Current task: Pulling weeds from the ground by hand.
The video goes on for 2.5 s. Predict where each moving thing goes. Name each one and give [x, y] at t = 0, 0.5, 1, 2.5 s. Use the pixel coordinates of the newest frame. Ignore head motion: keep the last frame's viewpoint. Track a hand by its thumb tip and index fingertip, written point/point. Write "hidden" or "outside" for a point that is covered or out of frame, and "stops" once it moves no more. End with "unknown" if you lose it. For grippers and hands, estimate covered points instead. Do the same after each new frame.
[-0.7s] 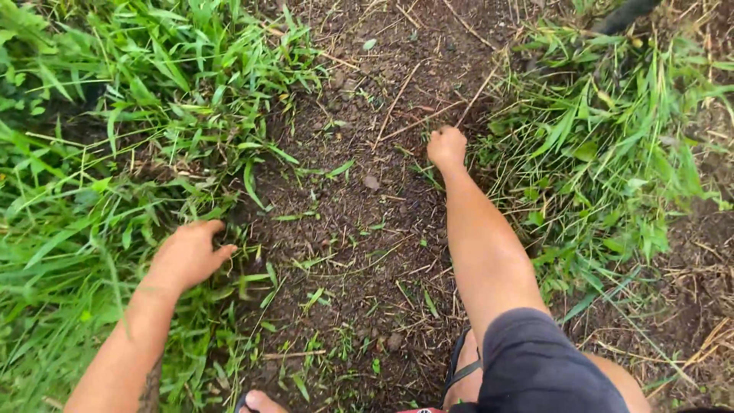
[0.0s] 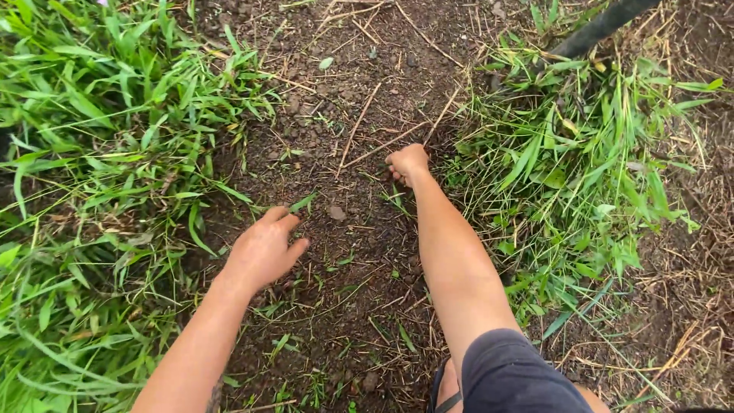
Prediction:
small green weed sprig: [395, 194] [395, 194] [375, 197] hidden
left hand: [304, 243]/[294, 222] [271, 253]/[261, 234] [247, 264]/[235, 245] [236, 326]/[205, 312]
right hand: [388, 159]/[389, 165] [387, 165]/[383, 168] [379, 205]/[383, 201] [297, 244]/[298, 242]

